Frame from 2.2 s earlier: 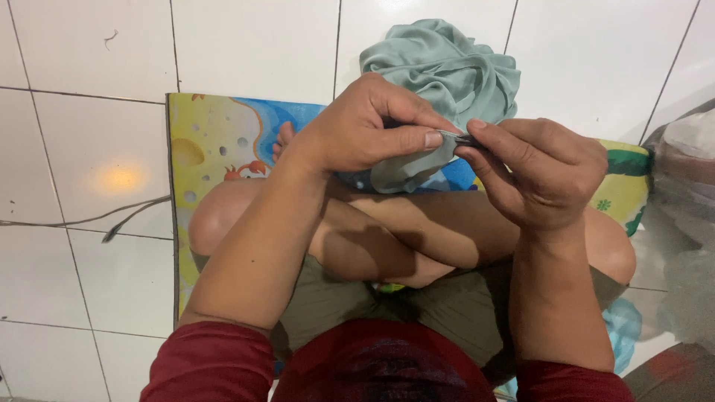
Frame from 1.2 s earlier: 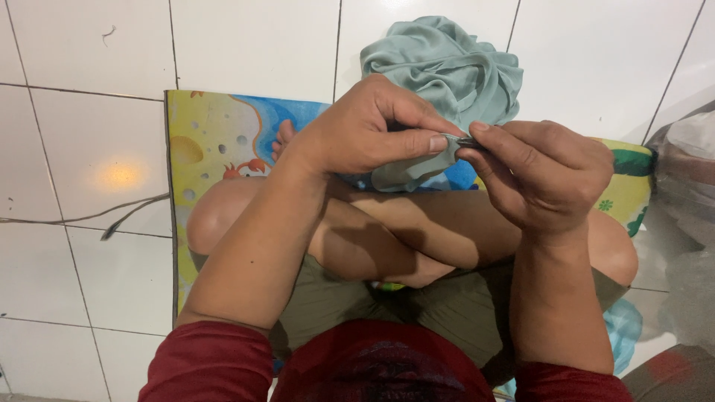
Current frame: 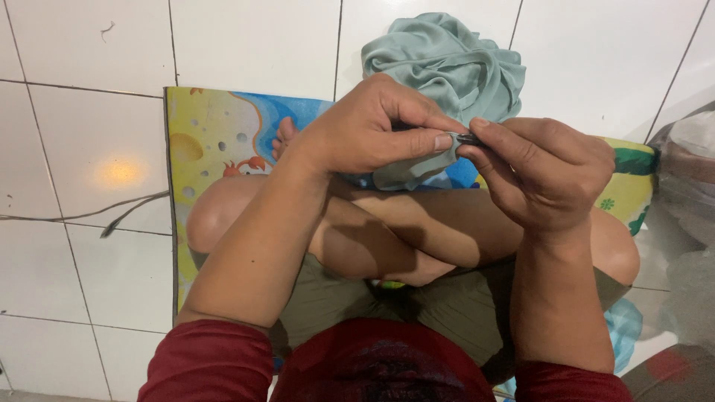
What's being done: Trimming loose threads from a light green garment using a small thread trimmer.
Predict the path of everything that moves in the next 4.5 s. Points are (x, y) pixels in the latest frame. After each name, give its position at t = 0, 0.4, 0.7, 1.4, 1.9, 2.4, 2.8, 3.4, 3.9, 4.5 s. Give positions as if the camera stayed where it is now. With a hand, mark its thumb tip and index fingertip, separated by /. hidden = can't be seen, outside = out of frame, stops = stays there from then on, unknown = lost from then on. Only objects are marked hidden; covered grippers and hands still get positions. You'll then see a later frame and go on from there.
small black thread trimmer: (470, 140) (471, 139) (508, 135) (543, 140) (471, 144) (471, 141) (469, 140) (465, 141) (466, 141) (512, 153)
right hand: (463, 140)/(480, 127) (465, 135)/(479, 125) (468, 155)/(508, 108) (502, 151)/(512, 123) (460, 149)/(480, 133) (464, 138)/(478, 127) (465, 137)/(480, 126) (463, 136)/(474, 130) (463, 138)/(474, 128) (466, 157)/(474, 148)

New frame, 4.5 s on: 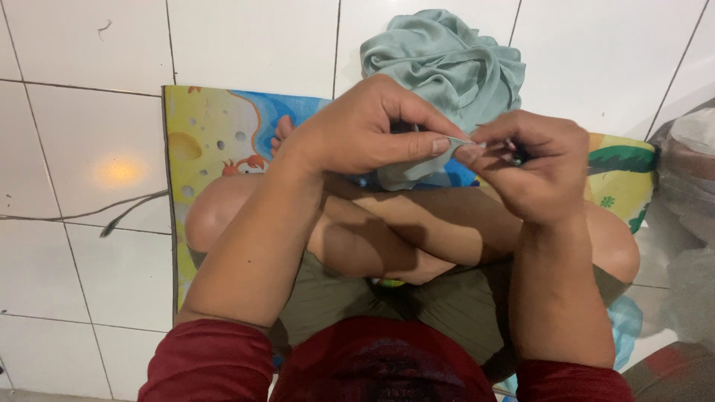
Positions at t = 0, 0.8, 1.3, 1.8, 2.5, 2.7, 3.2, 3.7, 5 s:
small black thread trimmer: (513, 151) (535, 156) (518, 147) (521, 145) (474, 145) (474, 144) (470, 141) (476, 144) (551, 150)
left hand: (438, 151)/(460, 142) (446, 164)/(464, 151) (448, 162)/(460, 154) (441, 149)/(457, 143) (445, 150)/(458, 149) (448, 149)/(463, 148) (447, 148)/(463, 145) (443, 149)/(463, 141) (425, 146)/(432, 144)
right hand: (466, 155)/(474, 146) (492, 170)/(494, 154) (485, 163)/(486, 154) (491, 157)/(513, 119) (461, 153)/(475, 127) (463, 151)/(478, 127) (464, 143)/(477, 124) (463, 154)/(481, 126) (506, 166)/(513, 150)

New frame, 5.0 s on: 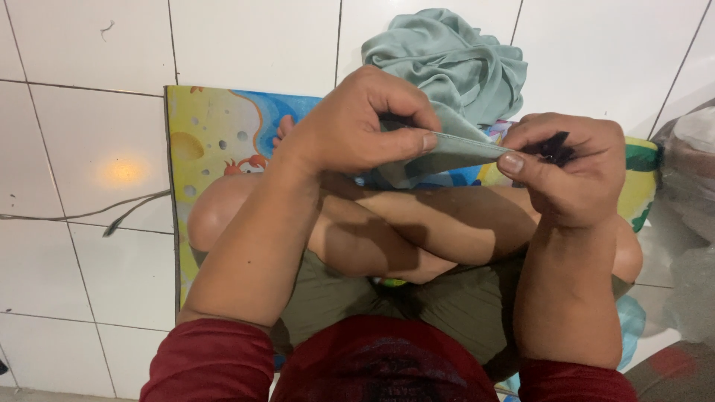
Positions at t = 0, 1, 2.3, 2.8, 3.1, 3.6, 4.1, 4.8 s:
small black thread trimmer: (553, 148) (570, 142) (595, 131) (630, 122) (519, 160) (484, 150) (530, 133) (513, 142)
left hand: (427, 145)/(434, 143) (400, 144)/(396, 152) (412, 139)/(420, 145) (410, 140)/(414, 157) (430, 152)/(437, 162) (441, 128)/(448, 116) (412, 168)/(422, 176) (434, 122)/(450, 119)
right hand: (508, 164)/(514, 148) (540, 161)/(548, 111) (548, 138)/(545, 132) (580, 128)/(578, 121) (477, 169)/(478, 136) (463, 160)/(461, 152) (513, 158)/(505, 148) (479, 152)/(483, 116)

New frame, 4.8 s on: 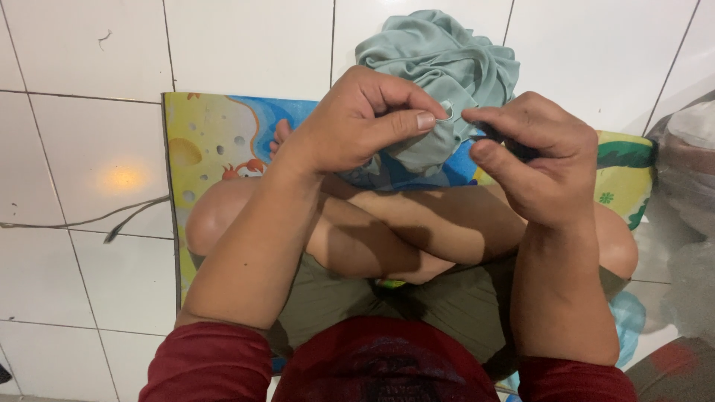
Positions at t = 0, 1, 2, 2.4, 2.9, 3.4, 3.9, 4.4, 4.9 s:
small black thread trimmer: (505, 141) (504, 148) (472, 147) (466, 142) (482, 134) (519, 129) (542, 130) (544, 138) (526, 134)
left hand: (427, 123)/(442, 119) (436, 149)/(439, 155) (417, 141)/(433, 145) (423, 142)/(438, 146) (428, 133)/(436, 122) (447, 148)/(471, 108) (433, 141)/(439, 151) (433, 152)/(454, 142) (433, 129)/(456, 127)
right hand: (471, 151)/(474, 115) (458, 151)/(476, 154) (450, 162)/(455, 132) (440, 148)/(449, 125) (453, 141)/(457, 138) (488, 139)/(487, 136) (506, 140)/(508, 140) (509, 149)/(510, 136) (503, 144)/(508, 106)

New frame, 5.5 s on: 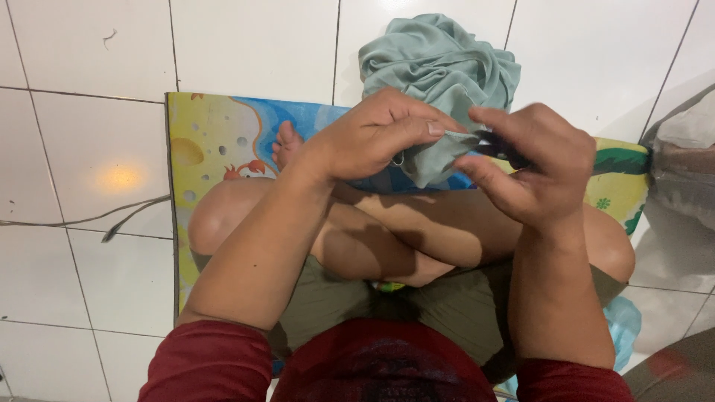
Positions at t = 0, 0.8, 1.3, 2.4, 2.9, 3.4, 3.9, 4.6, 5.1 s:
small black thread trimmer: (500, 148) (529, 142) (538, 140) (469, 135) (466, 133) (468, 134) (468, 135) (506, 157) (567, 147)
left hand: (434, 131)/(461, 136) (423, 122)/(437, 131) (437, 137)/(446, 138) (437, 125)/(454, 129) (438, 128)/(456, 129) (439, 128)/(457, 130) (440, 133)/(458, 132) (447, 138)/(463, 145) (430, 130)/(427, 140)
right hand: (451, 161)/(476, 111) (486, 154)/(497, 151) (492, 155)/(506, 150) (463, 137)/(482, 124) (463, 133)/(480, 126) (462, 135)/(482, 124) (464, 137)/(482, 127) (453, 155)/(464, 148) (519, 155)/(524, 155)

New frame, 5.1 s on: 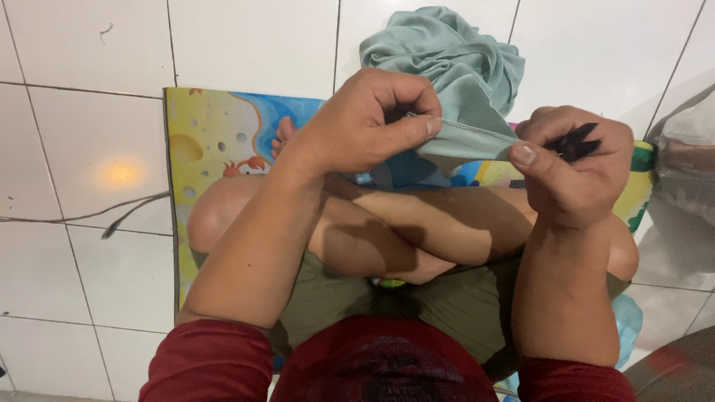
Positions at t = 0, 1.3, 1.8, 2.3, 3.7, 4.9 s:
small black thread trimmer: (573, 144) (568, 112) (506, 141) (478, 135) (501, 141) (529, 149)
left hand: (432, 127)/(429, 137) (435, 112)/(457, 98) (440, 123)/(460, 112) (448, 136)/(464, 125) (447, 128)/(467, 117) (449, 135)/(469, 129)
right hand: (523, 152)/(529, 153) (540, 120)/(550, 76) (475, 143)/(500, 111) (466, 138)/(491, 120) (474, 147)/(504, 119) (475, 148)/(508, 111)

